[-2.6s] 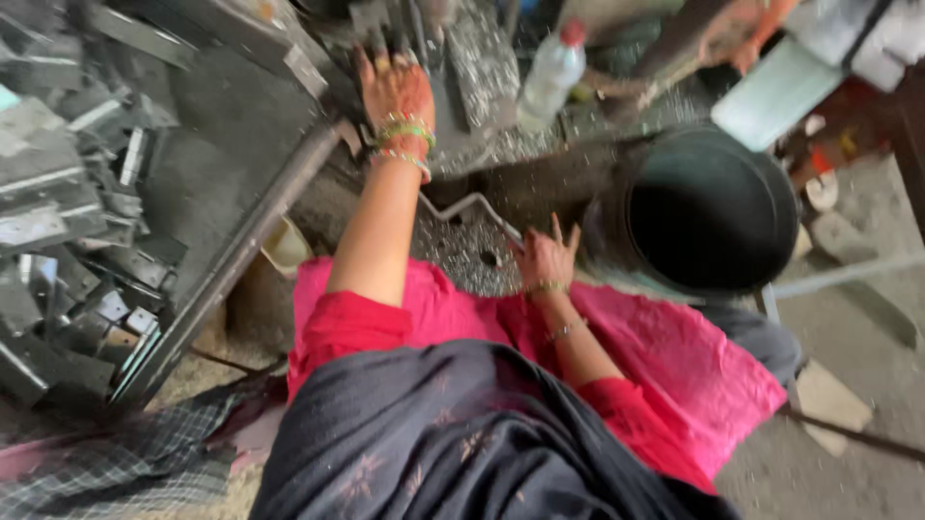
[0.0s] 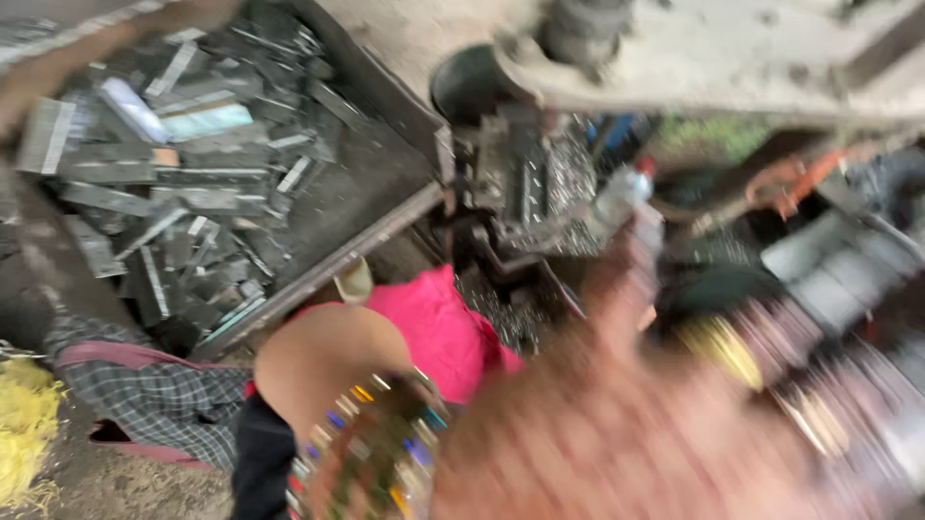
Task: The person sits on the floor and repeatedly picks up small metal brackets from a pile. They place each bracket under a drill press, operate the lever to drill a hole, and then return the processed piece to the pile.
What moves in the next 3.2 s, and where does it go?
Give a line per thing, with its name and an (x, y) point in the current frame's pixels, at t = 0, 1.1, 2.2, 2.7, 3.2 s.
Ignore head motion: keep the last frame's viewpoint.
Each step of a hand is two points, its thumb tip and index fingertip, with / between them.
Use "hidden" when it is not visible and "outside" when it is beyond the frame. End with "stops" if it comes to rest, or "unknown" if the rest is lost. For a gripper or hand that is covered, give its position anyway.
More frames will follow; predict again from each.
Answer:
flat metal bracket with holes: (494, 162) (515, 126) (498, 138) (493, 133) hidden
left hand: (605, 263)/(638, 91) (545, 166)/(537, 143) (548, 210)/(521, 195) (532, 198)/(515, 180) (522, 193)/(511, 181)
right hand: (574, 306)/(597, 297) (586, 303)/(601, 291) (576, 301)/(596, 292) (566, 315)/(580, 306) (576, 311)/(589, 307)

